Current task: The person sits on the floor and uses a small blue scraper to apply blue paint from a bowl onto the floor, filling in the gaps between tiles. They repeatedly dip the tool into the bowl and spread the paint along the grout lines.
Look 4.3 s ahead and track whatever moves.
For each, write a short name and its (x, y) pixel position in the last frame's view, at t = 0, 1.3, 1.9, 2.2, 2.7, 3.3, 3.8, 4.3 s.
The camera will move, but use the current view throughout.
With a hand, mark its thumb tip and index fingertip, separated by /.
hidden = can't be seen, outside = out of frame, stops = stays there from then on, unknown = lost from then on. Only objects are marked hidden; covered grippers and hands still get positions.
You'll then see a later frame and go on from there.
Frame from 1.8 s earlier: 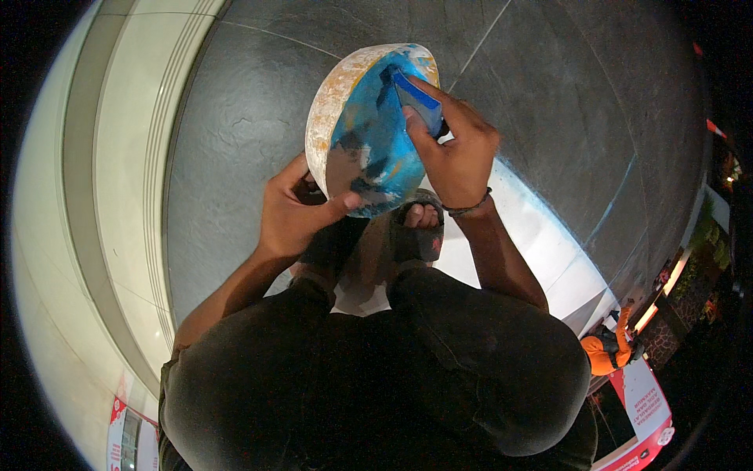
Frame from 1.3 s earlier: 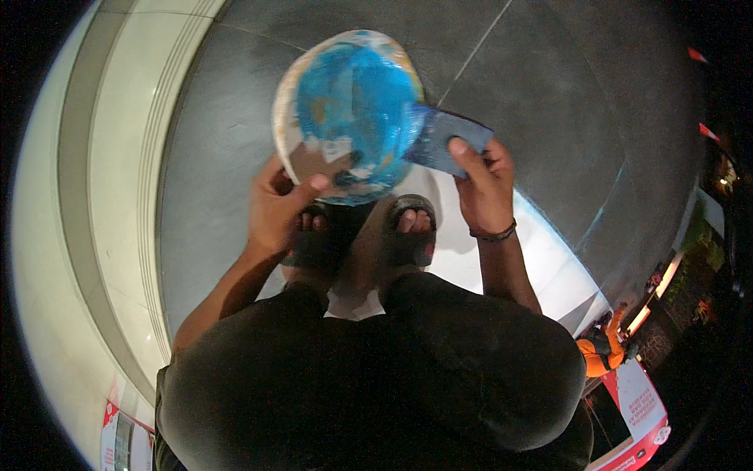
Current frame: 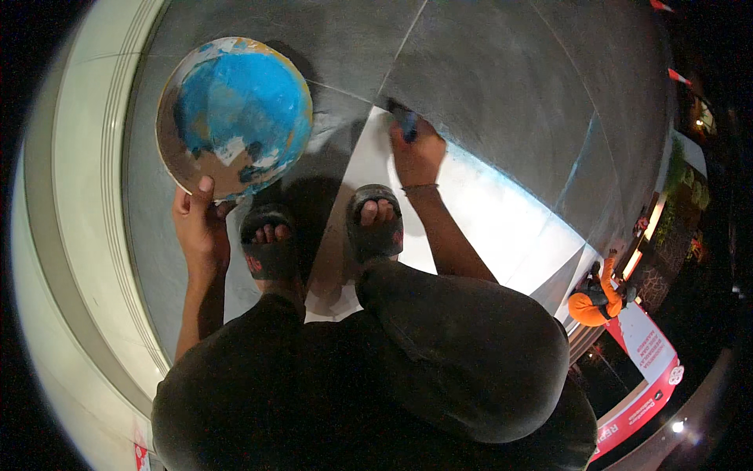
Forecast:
small blue scraper: (406, 122) (363, 119) (395, 135) (370, 112) (398, 92) (389, 114) (431, 99) (404, 109)
right hand: (395, 129)/(408, 125) (363, 131)/(366, 109) (392, 146)/(396, 126) (365, 122)/(374, 102) (423, 114)/(396, 100) (403, 120)/(386, 101) (450, 103)/(421, 86) (413, 121)/(397, 100)

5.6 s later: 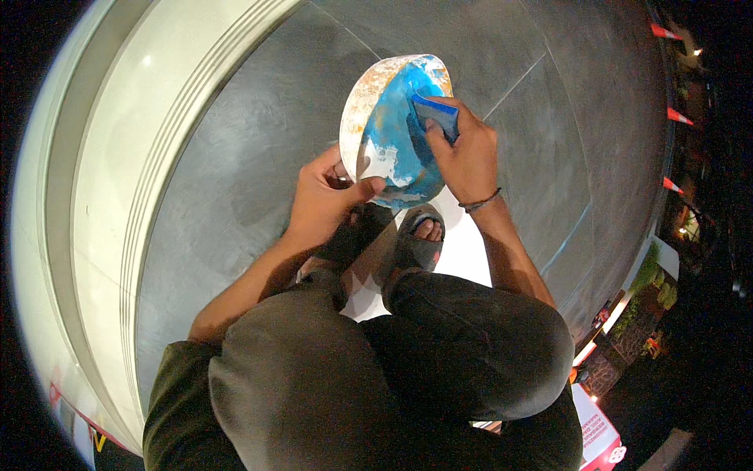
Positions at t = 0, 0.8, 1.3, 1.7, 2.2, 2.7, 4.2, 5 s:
white bowl with blue paint: (394, 130) (355, 132) (328, 130) (325, 133) (326, 134) (317, 138) (312, 140) (318, 137)
small blue scraper: (435, 115) (523, 155) (479, 139) (509, 137) (473, 169) (494, 136) (514, 115) (516, 101)
left hand: (383, 182)/(375, 151) (312, 179)/(308, 165) (284, 176)/(281, 162) (281, 179)/(274, 167) (281, 178)/(273, 168) (271, 182)/(263, 172) (267, 187)/(258, 179) (271, 181)/(266, 170)
right hand: (428, 124)/(433, 103) (521, 167)/(524, 149) (488, 163)/(479, 147) (507, 147)/(508, 127) (476, 175)/(472, 157) (505, 164)/(492, 144) (516, 119)/(515, 106) (517, 107)/(517, 94)

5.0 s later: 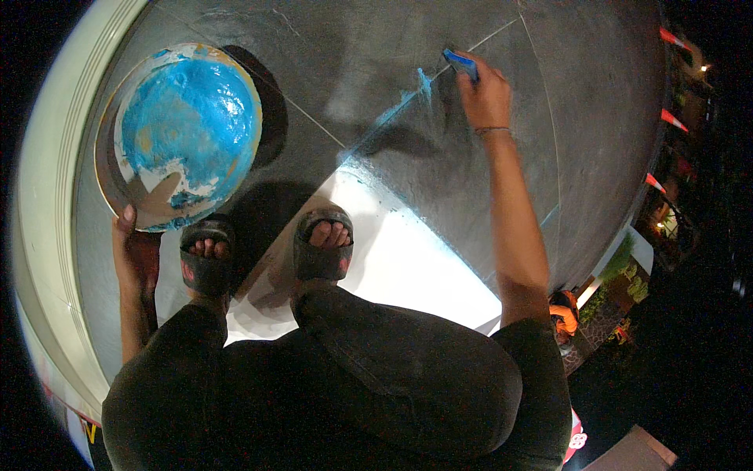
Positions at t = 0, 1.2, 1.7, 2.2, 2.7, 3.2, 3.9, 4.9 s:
white bowl with blue paint: (179, 138) (175, 141) (179, 137) (179, 136) (182, 135) (187, 134) (160, 136) (142, 170)
small blue scraper: (460, 65) (444, 112) (427, 93) (457, 68) (446, 71) (457, 67) (265, 101) (171, 179)
left hand: (122, 208)/(134, 183) (119, 214)/(129, 191) (121, 213)/(134, 186) (121, 212)/(133, 182) (125, 209)/(137, 183) (129, 209)/(143, 179) (133, 226)/(142, 179) (125, 222)/(137, 188)
right hand: (460, 74)/(462, 55) (451, 125)/(440, 100) (430, 112)/(428, 86) (461, 87)/(457, 60) (445, 84)/(451, 64) (457, 76)/(461, 60) (265, 123)/(254, 71) (194, 178)/(155, 161)

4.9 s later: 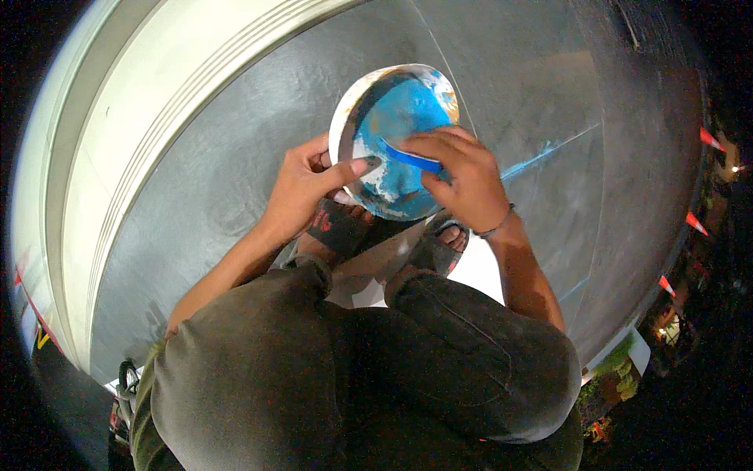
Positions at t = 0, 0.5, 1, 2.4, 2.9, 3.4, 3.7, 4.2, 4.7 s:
white bowl with blue paint: (394, 140) (398, 144) (399, 136) (402, 132) (365, 133) (352, 140) (341, 139) stops
small blue scraper: (412, 159) (429, 133) (484, 152) (499, 207) (564, 188) (559, 137) (570, 157) (541, 154) (546, 164)
left hand: (364, 167)/(366, 148) (362, 159)/(367, 144) (363, 158)/(364, 147) (346, 154)/(353, 144) (301, 159)/(303, 140) (292, 165)/(285, 144) (282, 170)/(277, 150) stops
right hand: (427, 167)/(411, 141) (438, 149)/(426, 121) (490, 161)/(487, 136) (504, 224)/(511, 197) (558, 197)/(570, 186) (563, 158)/(561, 140) (572, 168)/(574, 151) (541, 163)/(545, 148) (548, 173)/(549, 154)

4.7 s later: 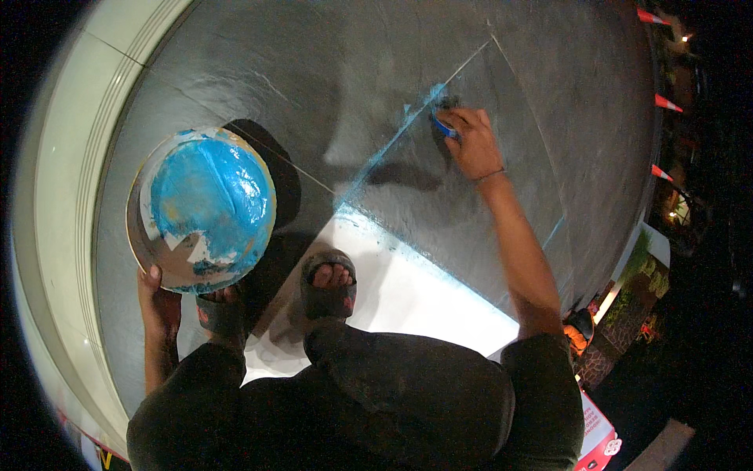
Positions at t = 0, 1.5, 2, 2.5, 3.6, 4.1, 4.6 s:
white bowl with blue paint: (201, 210) (196, 225) (185, 224) (187, 221) (197, 213) (205, 218) (225, 182)
small blue scraper: (444, 127) (262, 257) (267, 265) (251, 253) (291, 196) (272, 203) (380, 160)
left hand: (150, 269)/(155, 244) (183, 272)/(177, 231) (173, 265)/(177, 241) (181, 257)/(184, 236) (187, 266)/(189, 230) (200, 271)/(197, 235) (185, 247)/(192, 223)
right hand: (451, 136)/(442, 114) (271, 278)/(254, 252) (284, 279)/(260, 261) (253, 266)/(249, 244) (293, 212)/(293, 177) (270, 218)/(269, 188) (386, 186)/(404, 157)

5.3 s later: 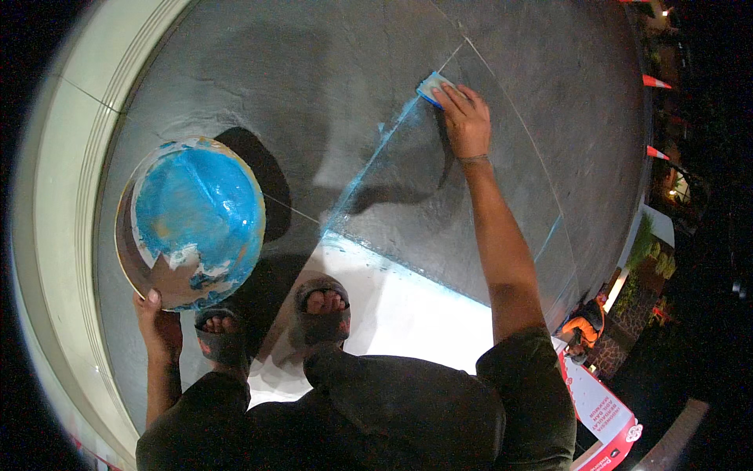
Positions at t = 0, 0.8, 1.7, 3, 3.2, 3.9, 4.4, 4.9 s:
white bowl with blue paint: (191, 224) (187, 224) (184, 227) (187, 233) (193, 228) (194, 229) (202, 213) (193, 214)
small blue scraper: (434, 89) (445, 87) (466, 85) (443, 79) (469, 75) (462, 66) (387, 159) (257, 215)
left hand: (149, 293)/(150, 266) (150, 295)/(148, 264) (148, 296)/(149, 267) (148, 298)/(146, 266) (151, 296)/(150, 265) (152, 296)/(150, 266) (168, 289)/(173, 251) (179, 278)/(181, 251)
right hand: (449, 109)/(439, 89) (444, 92)/(449, 78) (460, 92)/(462, 78) (442, 84)/(444, 74) (465, 82)/(462, 66) (458, 72)/(461, 62) (385, 170)/(384, 143) (258, 225)/(253, 198)

